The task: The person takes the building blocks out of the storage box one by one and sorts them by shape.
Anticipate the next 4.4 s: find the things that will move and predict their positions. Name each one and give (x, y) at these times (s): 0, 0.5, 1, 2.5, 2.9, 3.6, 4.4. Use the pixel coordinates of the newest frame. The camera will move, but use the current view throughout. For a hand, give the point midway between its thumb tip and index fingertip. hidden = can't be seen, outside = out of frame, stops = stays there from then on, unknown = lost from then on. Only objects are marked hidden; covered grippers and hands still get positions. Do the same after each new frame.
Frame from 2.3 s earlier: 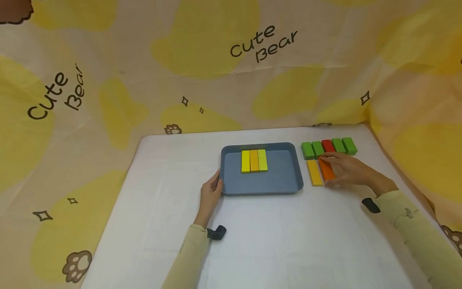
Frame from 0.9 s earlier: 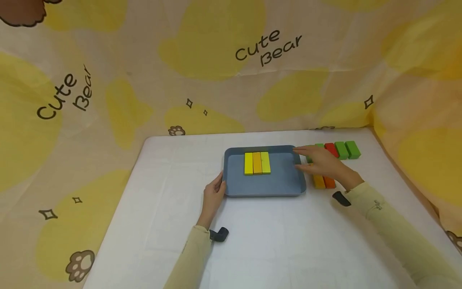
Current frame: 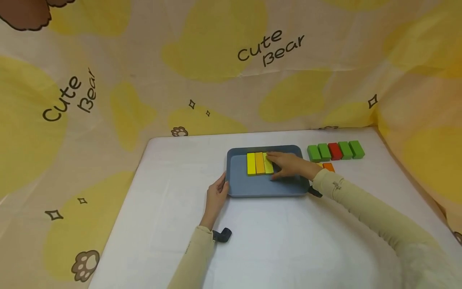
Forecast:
long pale yellow block: (269, 163) (270, 168) (275, 169) (345, 171) stops
right hand: (265, 167) (263, 170) (269, 170) (340, 173) (339, 175) (330, 167) (257, 164)

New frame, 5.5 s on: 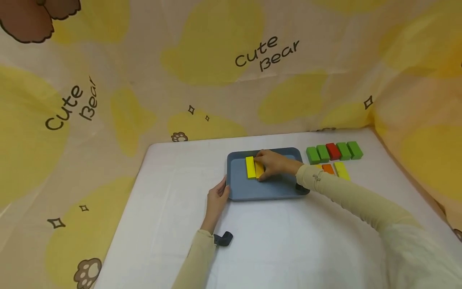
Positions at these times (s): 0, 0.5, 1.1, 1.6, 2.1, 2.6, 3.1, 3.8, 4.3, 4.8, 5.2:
long amber block: (260, 169) (279, 171) (355, 165) (354, 169) (352, 171) stops
right hand: (254, 169) (275, 170) (347, 167) (347, 172) (346, 174) (349, 176) (349, 176) (303, 155) (253, 168) (247, 170) (246, 170)

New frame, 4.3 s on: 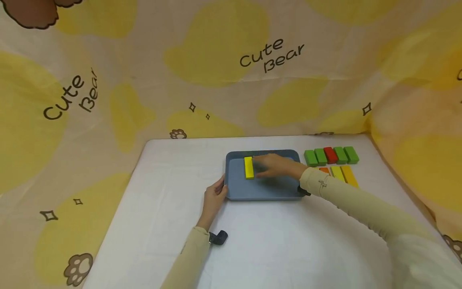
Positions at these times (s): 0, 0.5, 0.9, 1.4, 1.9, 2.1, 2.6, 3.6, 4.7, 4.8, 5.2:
long bright yellow block: (249, 168) (249, 168) (248, 169) (249, 170) (263, 167) (282, 163) (348, 165) (361, 175) (367, 177) stops
left hand: (223, 180) (223, 180) (224, 180) (223, 180) (224, 180) (224, 180) (223, 180) (224, 180) (221, 168) (226, 165) (258, 171)
right hand: (252, 168) (246, 170) (245, 170) (245, 171) (260, 167) (280, 164) (345, 168) (358, 176) (347, 160) (327, 159) (274, 168)

